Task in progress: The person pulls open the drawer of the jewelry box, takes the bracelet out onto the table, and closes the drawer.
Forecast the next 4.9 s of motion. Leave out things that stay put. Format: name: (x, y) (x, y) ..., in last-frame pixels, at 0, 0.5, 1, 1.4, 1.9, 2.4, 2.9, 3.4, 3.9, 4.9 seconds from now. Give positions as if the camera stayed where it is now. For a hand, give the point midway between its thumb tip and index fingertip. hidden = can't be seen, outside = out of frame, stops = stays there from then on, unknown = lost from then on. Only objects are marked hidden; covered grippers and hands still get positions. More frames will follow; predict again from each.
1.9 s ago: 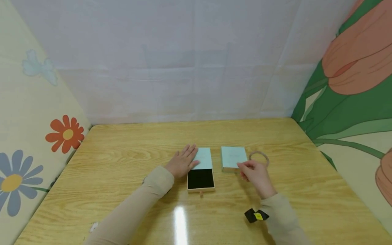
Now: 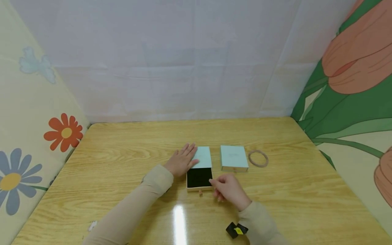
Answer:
right hand: (212, 187) (207, 194) (201, 199) (200, 200) (201, 198) (200, 196) (200, 195) (200, 192) (200, 190) (200, 188)

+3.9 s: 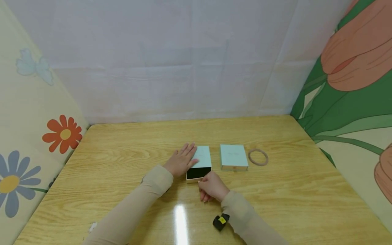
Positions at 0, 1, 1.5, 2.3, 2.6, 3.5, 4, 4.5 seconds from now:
right hand: (200, 190) (200, 187) (199, 187) (199, 185) (199, 184) (198, 182) stops

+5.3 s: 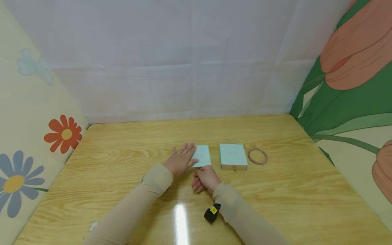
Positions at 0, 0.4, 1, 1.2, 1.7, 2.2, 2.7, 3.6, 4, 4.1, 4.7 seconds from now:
left hand: (198, 154) (198, 154) (202, 153) (207, 153) (217, 154) unknown
right hand: (195, 178) (199, 176) (218, 173) (223, 173) (231, 173) (234, 172) stops

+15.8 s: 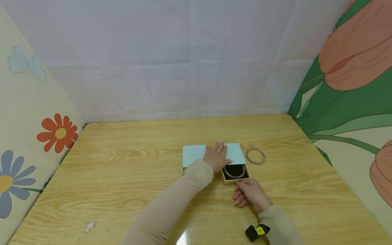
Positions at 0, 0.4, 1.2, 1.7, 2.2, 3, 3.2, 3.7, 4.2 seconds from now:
right hand: (238, 190) (238, 191) (238, 191) (241, 183) (235, 175) (231, 179) (231, 179) (234, 179) (238, 182)

